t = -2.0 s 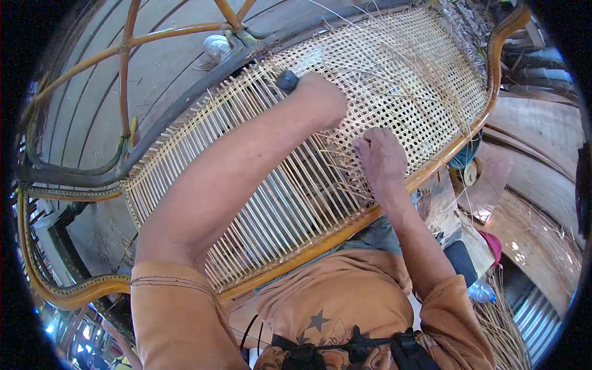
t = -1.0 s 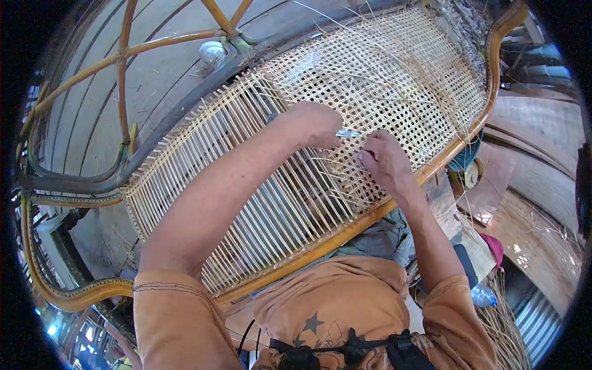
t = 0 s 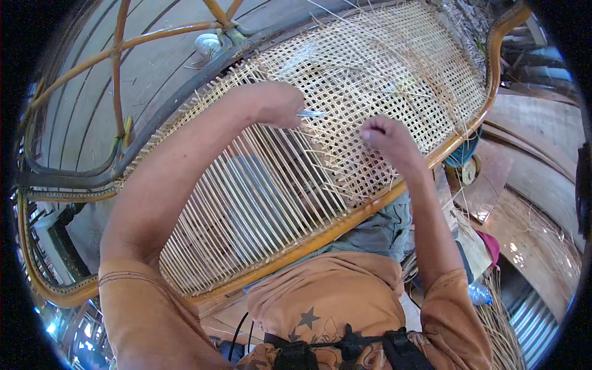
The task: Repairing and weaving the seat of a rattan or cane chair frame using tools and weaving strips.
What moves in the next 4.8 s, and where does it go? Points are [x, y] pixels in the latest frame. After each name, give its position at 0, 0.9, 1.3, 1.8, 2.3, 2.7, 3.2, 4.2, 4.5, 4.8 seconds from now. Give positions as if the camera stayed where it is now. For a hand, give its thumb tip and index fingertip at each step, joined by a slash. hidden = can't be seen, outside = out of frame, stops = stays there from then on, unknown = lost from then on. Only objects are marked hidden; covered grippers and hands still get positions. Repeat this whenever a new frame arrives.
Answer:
small knife with dark wrapped handle: [289, 111] [290, 96] [325, 93] [299, 93] [258, 77] [241, 69] [292, 87] [273, 78] [231, 77] [226, 84]
short rattan weaving strand: [338, 129] [341, 145] [341, 142] [340, 139] [329, 133] [320, 120] [335, 135] [328, 129] [309, 125] [303, 123]
left hand: [293, 125]/[282, 119] [321, 121]/[318, 120] [340, 129]/[340, 127] [321, 125]/[322, 124] [291, 104]/[290, 102] [305, 108]/[290, 96] [316, 119]/[316, 117] [300, 112]/[302, 106] [276, 100]/[271, 92] [284, 103]/[274, 96]
right hand: [365, 135]/[364, 132] [345, 143]/[351, 148] [343, 142]/[349, 138] [349, 141]/[351, 140] [343, 136]/[346, 135] [328, 123]/[329, 124] [336, 139]/[340, 139] [336, 134]/[339, 131] [336, 126]/[336, 125] [316, 127]/[312, 122]

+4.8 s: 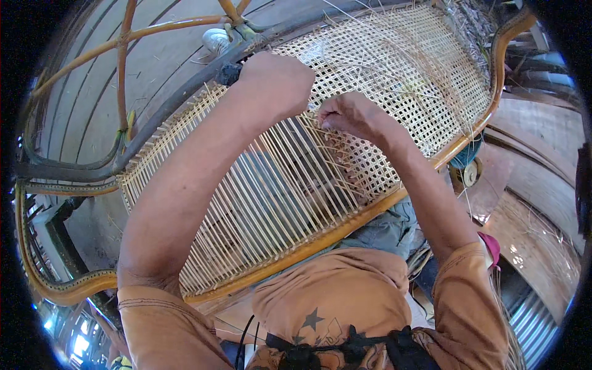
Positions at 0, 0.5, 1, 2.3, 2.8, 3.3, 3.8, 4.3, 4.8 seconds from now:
small knife with dark wrapped handle: [238, 76] [261, 81] [287, 79] [294, 66] [293, 65] [294, 66] [250, 104] [248, 135] [270, 131]
short rattan weaving strand: [314, 118] [330, 123] [335, 127] [332, 129] [326, 131] [331, 130] [320, 127] [319, 130] [315, 130]
left hand: [297, 97]/[286, 90] [305, 106]/[297, 105] [315, 109]/[310, 109] [319, 114]/[312, 106] [322, 112]/[314, 105] [328, 114]/[317, 104] [286, 107]/[274, 105] [301, 133]/[286, 136] [301, 134]/[283, 136]
right hand: [327, 124]/[323, 118] [336, 124]/[336, 120] [340, 125]/[341, 125] [340, 128]/[344, 130] [335, 132]/[340, 134] [337, 130]/[340, 134] [337, 129]/[340, 131] [333, 129]/[336, 131] [335, 134]/[332, 135]

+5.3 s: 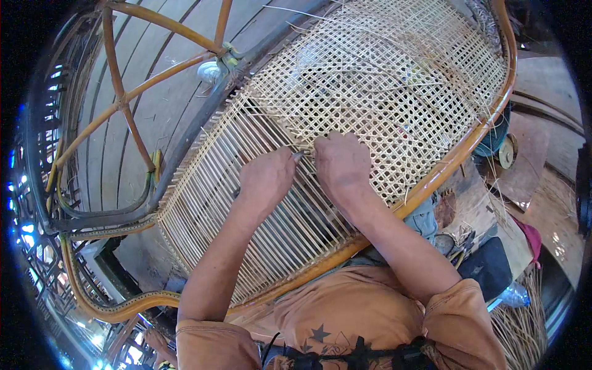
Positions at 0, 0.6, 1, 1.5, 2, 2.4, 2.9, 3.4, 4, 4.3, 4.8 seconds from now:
small knife with dark wrapped handle: [266, 175] [274, 179] [267, 178] [265, 202] [241, 206] hidden hidden hidden hidden hidden [355, 248]
short rattan weaving strand: [308, 155] [307, 150] [310, 146] [314, 154] [295, 142] hidden hidden hidden hidden hidden hidden
left hand: [294, 158]/[283, 165] [298, 155]/[291, 161] [299, 150]/[291, 162] [299, 155]/[292, 165] [268, 152]/[264, 163] [241, 160]/[244, 172] [361, 236]/[353, 238] [378, 248]/[365, 241] [378, 248]/[363, 245] stops
right hand: [323, 154]/[322, 153] [322, 146]/[323, 143] [328, 149]/[328, 145] [329, 149]/[328, 146] [321, 137]/[327, 134] [469, 167]/[464, 167] [423, 203]/[424, 200] [426, 127]/[427, 125] [435, 112]/[434, 113] [427, 145]/[429, 143] [483, 110]/[483, 109]

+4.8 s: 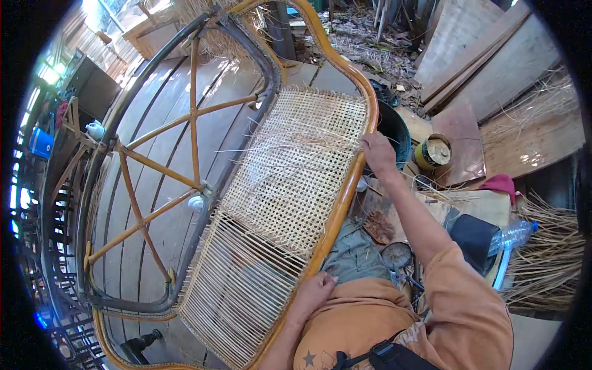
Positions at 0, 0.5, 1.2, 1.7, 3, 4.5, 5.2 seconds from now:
small knife with dark wrapped handle: [322, 285] [321, 276] [333, 273] [343, 269] hidden hidden [240, 228]
long thin rattan strip: [310, 146] [306, 145] [364, 148] [381, 157] [313, 229] [293, 208] [296, 209]
left hand: [336, 279]/[328, 283] [336, 278]/[328, 284] [340, 278]/[330, 284] [360, 267]/[352, 272] [301, 287]/[303, 290] [246, 223]/[240, 226] [248, 229]/[243, 232]
right hand: [361, 143]/[364, 142] [367, 147]/[368, 148] [416, 127]/[415, 127] [428, 154]/[426, 158] [319, 120]/[319, 123] [347, 191]/[348, 187] [348, 192]/[351, 189]

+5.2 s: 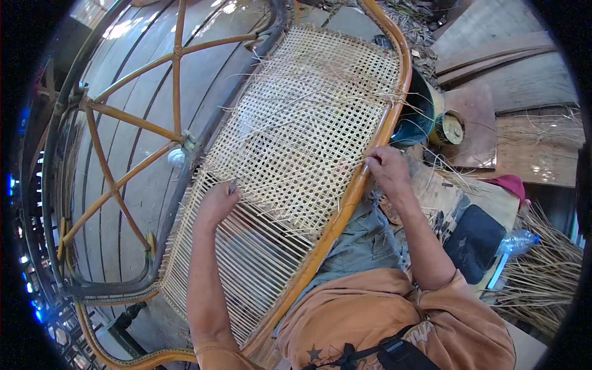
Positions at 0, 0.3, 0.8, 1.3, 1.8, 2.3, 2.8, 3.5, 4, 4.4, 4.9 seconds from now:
small knife with dark wrapped handle: [228, 192] [230, 192] [222, 249] [317, 300] [337, 302] [336, 297] [341, 294] [212, 323] [315, 315] [308, 319] [318, 310]
round metal lid: [410, 239] [410, 239] [410, 239] [410, 235] [373, 256] [366, 239] [353, 231] [500, 160] [319, 249] [289, 268] [297, 259]
long thin rattan strip: [301, 174] [303, 173] [347, 189] [394, 221] [415, 222] [397, 210] [379, 207] [331, 249] [308, 229] [297, 253] [312, 223]
left hand: [238, 194]/[232, 197] [240, 193]/[233, 196] [233, 214]/[233, 216] [340, 267]/[337, 267] [358, 267]/[352, 274] [356, 258]/[354, 266] [352, 256]/[352, 259] [198, 296]/[202, 297] [318, 275]/[321, 286] [304, 279]/[309, 287] [313, 272]/[319, 279]
right hand: [368, 160]/[371, 157] [367, 159]/[371, 157] [432, 174]/[432, 174] [410, 234]/[418, 228] [394, 255]/[389, 239] [417, 248]/[419, 242] [364, 234]/[373, 218] [499, 155]/[506, 143] [339, 236]/[338, 226] [308, 249]/[303, 240] [312, 261]/[318, 238]

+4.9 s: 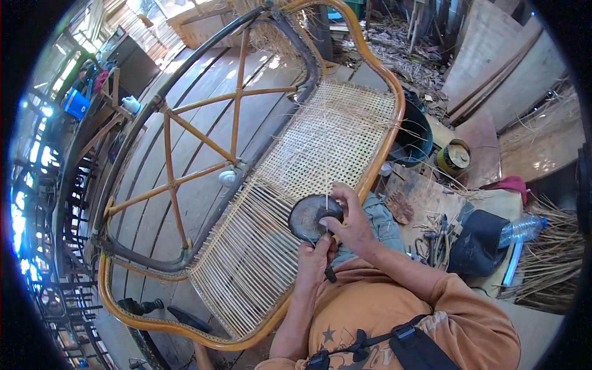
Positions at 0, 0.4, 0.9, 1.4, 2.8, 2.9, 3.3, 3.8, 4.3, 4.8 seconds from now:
small knife with dark wrapped handle: [329, 271] [300, 294] [318, 269] [335, 244] [318, 175] [320, 173] [331, 164] [337, 168] [341, 168] [327, 161]
round metal lid: [315, 218] [405, 139] [429, 243] [425, 267] stops
long thin rattan strip: [327, 190] [350, 197] [356, 212] [375, 200] [369, 174] stops
left hand: [327, 233]/[332, 241] [299, 262]/[295, 269] [345, 244]/[346, 247] [350, 241]/[345, 244] [347, 170]/[343, 175] [348, 170]/[344, 174] [351, 168]/[350, 172] [346, 170]/[344, 171] [347, 171]/[343, 174] [353, 167]/[351, 169]
right hand: [326, 218]/[330, 200] [415, 147]/[417, 145] [425, 242]/[426, 237] [402, 154]/[398, 155] [379, 172]/[382, 176] [379, 173]/[383, 177] [379, 177]/[383, 181] stops

